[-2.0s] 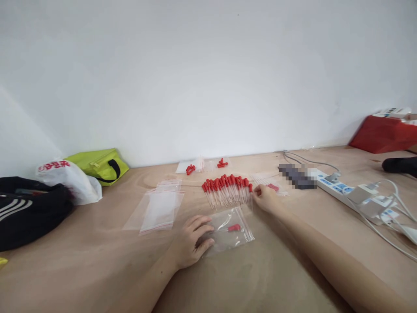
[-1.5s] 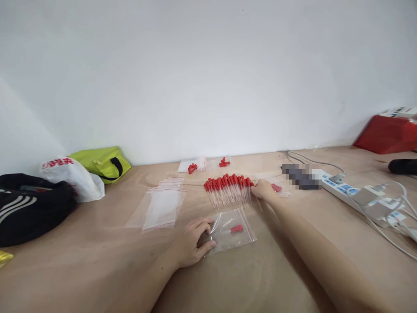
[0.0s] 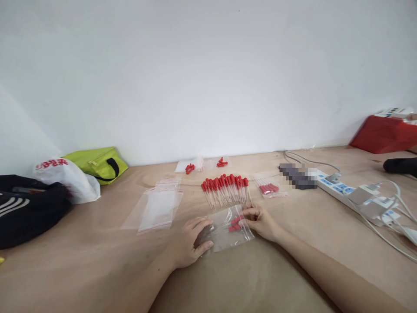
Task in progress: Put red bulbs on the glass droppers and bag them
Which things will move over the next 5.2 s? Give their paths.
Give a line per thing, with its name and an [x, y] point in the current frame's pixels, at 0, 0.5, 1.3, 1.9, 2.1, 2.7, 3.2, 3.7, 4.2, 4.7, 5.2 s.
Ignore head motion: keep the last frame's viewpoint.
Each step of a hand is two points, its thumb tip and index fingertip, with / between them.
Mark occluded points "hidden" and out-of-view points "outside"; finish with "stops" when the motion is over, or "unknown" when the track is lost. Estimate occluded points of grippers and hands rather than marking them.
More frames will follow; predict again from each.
glass dropper with red bulb: [231, 223] [224, 220] stops
glass dropper with red bulb: [246, 189] [246, 189] [258, 201] [254, 205] [241, 215] [225, 222] stops
glass dropper with red bulb: hidden hidden hidden hidden hidden [246, 189] [244, 187] [256, 195] [255, 204] [256, 206] [237, 221]
left hand: [210, 243]/[214, 224] [211, 243]/[222, 233] [211, 243]/[221, 231] [211, 243]/[220, 230] [211, 243]/[220, 228] [211, 243]/[221, 231] [211, 243]/[220, 231] [211, 244]/[221, 227] [212, 243]/[221, 231] [211, 243]/[221, 230] [212, 243]/[221, 228]
right hand: [239, 222]/[238, 221] [249, 193]/[249, 188] [251, 204]/[263, 187] [254, 203]/[255, 198] [245, 213]/[244, 210] [244, 206]/[244, 209] [240, 186]/[241, 182] [252, 193]/[258, 182] [253, 201]/[260, 197] [256, 202]/[263, 202] [241, 222]/[242, 220]

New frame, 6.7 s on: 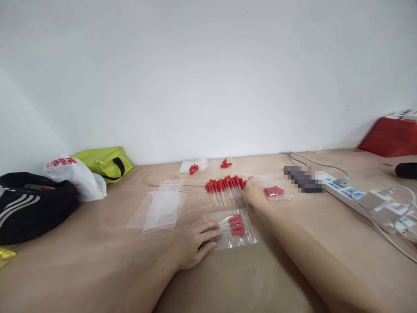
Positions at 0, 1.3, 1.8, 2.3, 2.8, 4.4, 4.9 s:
clear zip bag: [231, 230] [230, 228] [230, 227] [229, 226] [229, 227] hidden [272, 186]
clear zip bag: [164, 210] [164, 210] [164, 210] [164, 210] [164, 210] [163, 209] [182, 213]
glass dropper with red bulb: [246, 189] [262, 209] [262, 212] [258, 218] [239, 227] hidden hidden
right hand: [247, 192]/[246, 184] [259, 210]/[265, 199] [262, 210]/[266, 206] [261, 215]/[266, 215] [247, 226]/[247, 226] unknown

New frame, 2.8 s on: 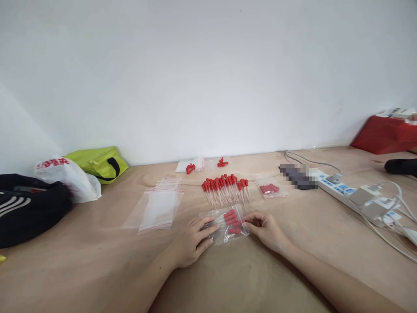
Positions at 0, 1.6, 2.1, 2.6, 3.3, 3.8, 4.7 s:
clear zip bag: [225, 225] hidden [267, 184] stops
clear zip bag: [159, 210] [159, 209] [178, 213] [200, 234] [236, 265] [218, 242] [215, 234]
glass dropper with red bulb: hidden [248, 190] [248, 190] [246, 189] [248, 199] [253, 202] [235, 228]
left hand: [211, 240]/[221, 228] [173, 210]/[163, 205] [187, 217]/[186, 222] [207, 249]/[206, 253] [233, 257]/[232, 234] [221, 248]/[223, 224] [221, 241]/[225, 225]

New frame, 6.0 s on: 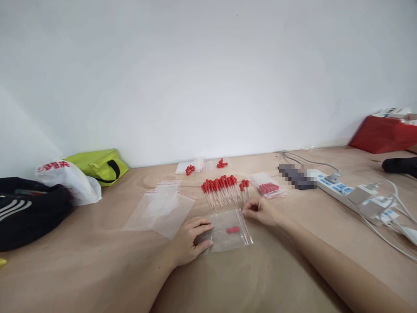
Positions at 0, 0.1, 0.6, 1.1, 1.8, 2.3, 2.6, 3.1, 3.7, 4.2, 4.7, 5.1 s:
glass dropper with red bulb: [248, 190] [248, 190] [250, 184] [245, 211] [226, 226] [223, 223] stops
glass dropper with red bulb: hidden hidden hidden [244, 190] [244, 190] [245, 189] [255, 191] [247, 205] [229, 226] [226, 229] stops
glass dropper with red bulb: [242, 193] [242, 193] [242, 193] [242, 193] [242, 193] [242, 193] [242, 193] [242, 193] [242, 193] [242, 193] [251, 198] [256, 202]
right hand: [243, 212]/[244, 216] [249, 195]/[248, 195] [249, 188]/[252, 176] [247, 208]/[246, 204] [243, 217]/[241, 217] [247, 189]/[247, 185] [250, 195]/[258, 180] [247, 204]/[251, 201] [235, 217]/[234, 218] [247, 196]/[247, 194] unknown

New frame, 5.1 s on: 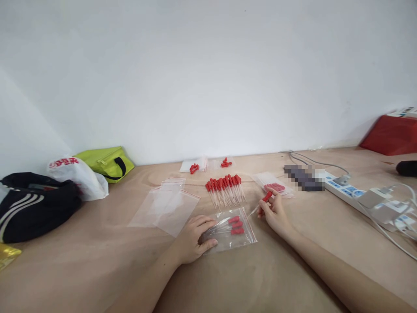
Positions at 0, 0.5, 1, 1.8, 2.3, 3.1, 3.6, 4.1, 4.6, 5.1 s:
glass dropper with red bulb: [262, 203] [258, 207] [248, 213] [228, 224] stops
glass dropper with red bulb: hidden hidden hidden [241, 187] [242, 188] [261, 201] [259, 210] [240, 225] [228, 227] [230, 230]
right hand: [259, 200]/[265, 188] [255, 206]/[262, 196] [252, 210]/[253, 206] [246, 196]/[246, 196] [241, 191]/[244, 182] [256, 204]/[265, 188] [259, 208]/[261, 200] [246, 225]/[246, 223] [243, 217]/[242, 220] [241, 218]/[249, 222]

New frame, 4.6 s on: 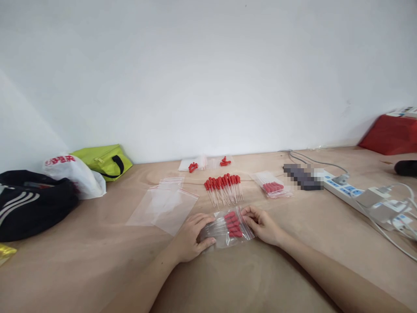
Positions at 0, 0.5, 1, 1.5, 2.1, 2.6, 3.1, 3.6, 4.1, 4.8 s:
clear zip bag: [227, 229] [228, 232] [261, 187] [263, 187] stops
clear zip bag: [176, 213] [176, 213] [176, 213] [177, 211] [190, 238] [222, 240] [223, 237] [226, 234] stops
glass dropper with red bulb: hidden hidden hidden [240, 186] [240, 185] [258, 199] [258, 209] [256, 212] [243, 225] [240, 228]
left hand: [215, 241]/[217, 222] [215, 243]/[218, 224] [202, 219]/[201, 209] [198, 220]/[189, 207] [207, 266]/[207, 246] [221, 266]/[230, 247] [221, 250]/[228, 234] [223, 250]/[226, 227] [224, 245]/[224, 222] [220, 245]/[223, 224]
right hand: [241, 216]/[241, 218] [239, 217]/[247, 221] [276, 185]/[278, 191] unknown

